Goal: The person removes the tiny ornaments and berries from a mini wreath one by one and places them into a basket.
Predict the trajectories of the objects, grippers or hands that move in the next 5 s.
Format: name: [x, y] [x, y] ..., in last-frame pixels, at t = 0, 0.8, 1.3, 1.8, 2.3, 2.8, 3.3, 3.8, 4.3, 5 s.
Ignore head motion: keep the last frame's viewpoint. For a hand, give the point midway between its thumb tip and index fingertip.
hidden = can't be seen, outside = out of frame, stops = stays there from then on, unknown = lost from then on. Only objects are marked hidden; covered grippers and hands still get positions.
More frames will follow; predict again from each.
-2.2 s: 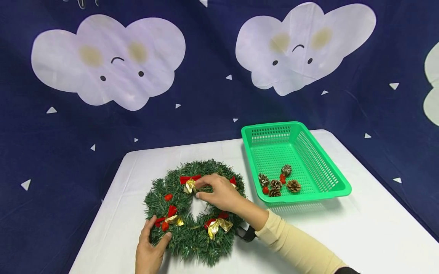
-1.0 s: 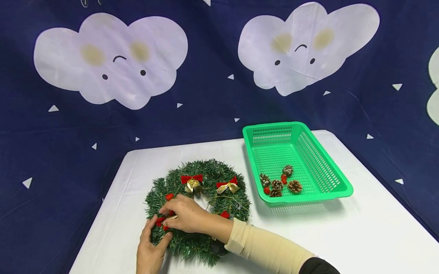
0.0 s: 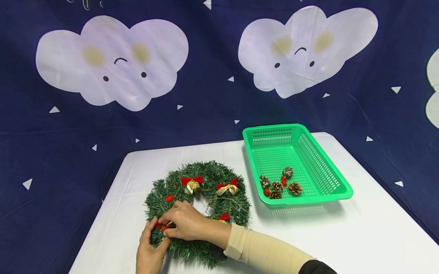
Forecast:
small red pom-pom berry: [164, 228] [164, 228] [164, 222] [171, 211] [179, 195] [197, 182] [219, 176] [238, 173] [256, 169] [268, 172]
right hand: [161, 229] [164, 227] [164, 222] [170, 209] [178, 196] [197, 182] [219, 176] [239, 172] [257, 169] [270, 172]

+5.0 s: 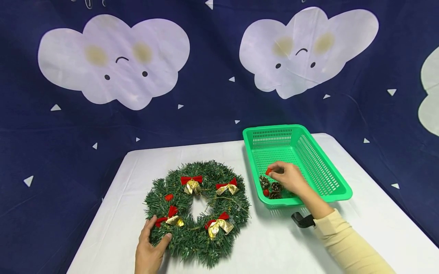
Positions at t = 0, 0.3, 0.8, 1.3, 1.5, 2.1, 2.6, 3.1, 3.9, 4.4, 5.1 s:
small red pom-pom berry: [268, 172] [273, 174] [278, 176] [271, 181] stops
right hand: [269, 172] [275, 174] [280, 176] [281, 174] [280, 172] [268, 167] [251, 166] [233, 164] [201, 168] [182, 178] [169, 190]

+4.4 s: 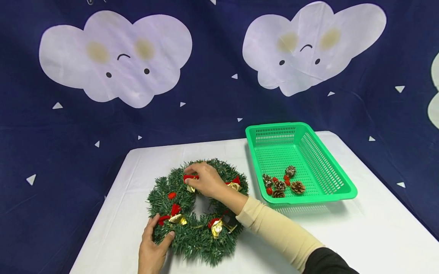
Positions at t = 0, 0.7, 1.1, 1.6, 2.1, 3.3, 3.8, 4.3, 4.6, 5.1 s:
small red pom-pom berry: [171, 196] [171, 196] [170, 197] [171, 196] [171, 196] [170, 189] [175, 183] [196, 173] [209, 170] [234, 167]
right hand: [184, 177] [171, 188] [169, 192] [168, 196] [168, 198] [168, 189] [174, 182] [195, 171] [208, 169] [234, 166]

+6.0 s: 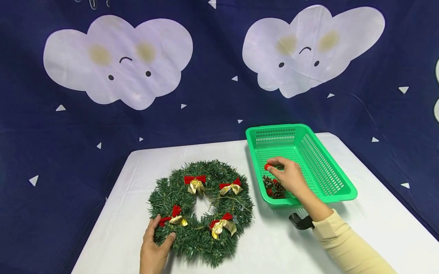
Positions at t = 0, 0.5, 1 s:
small red pom-pom berry: [268, 167] [275, 171] hidden
right hand: [267, 165] [275, 169] unknown

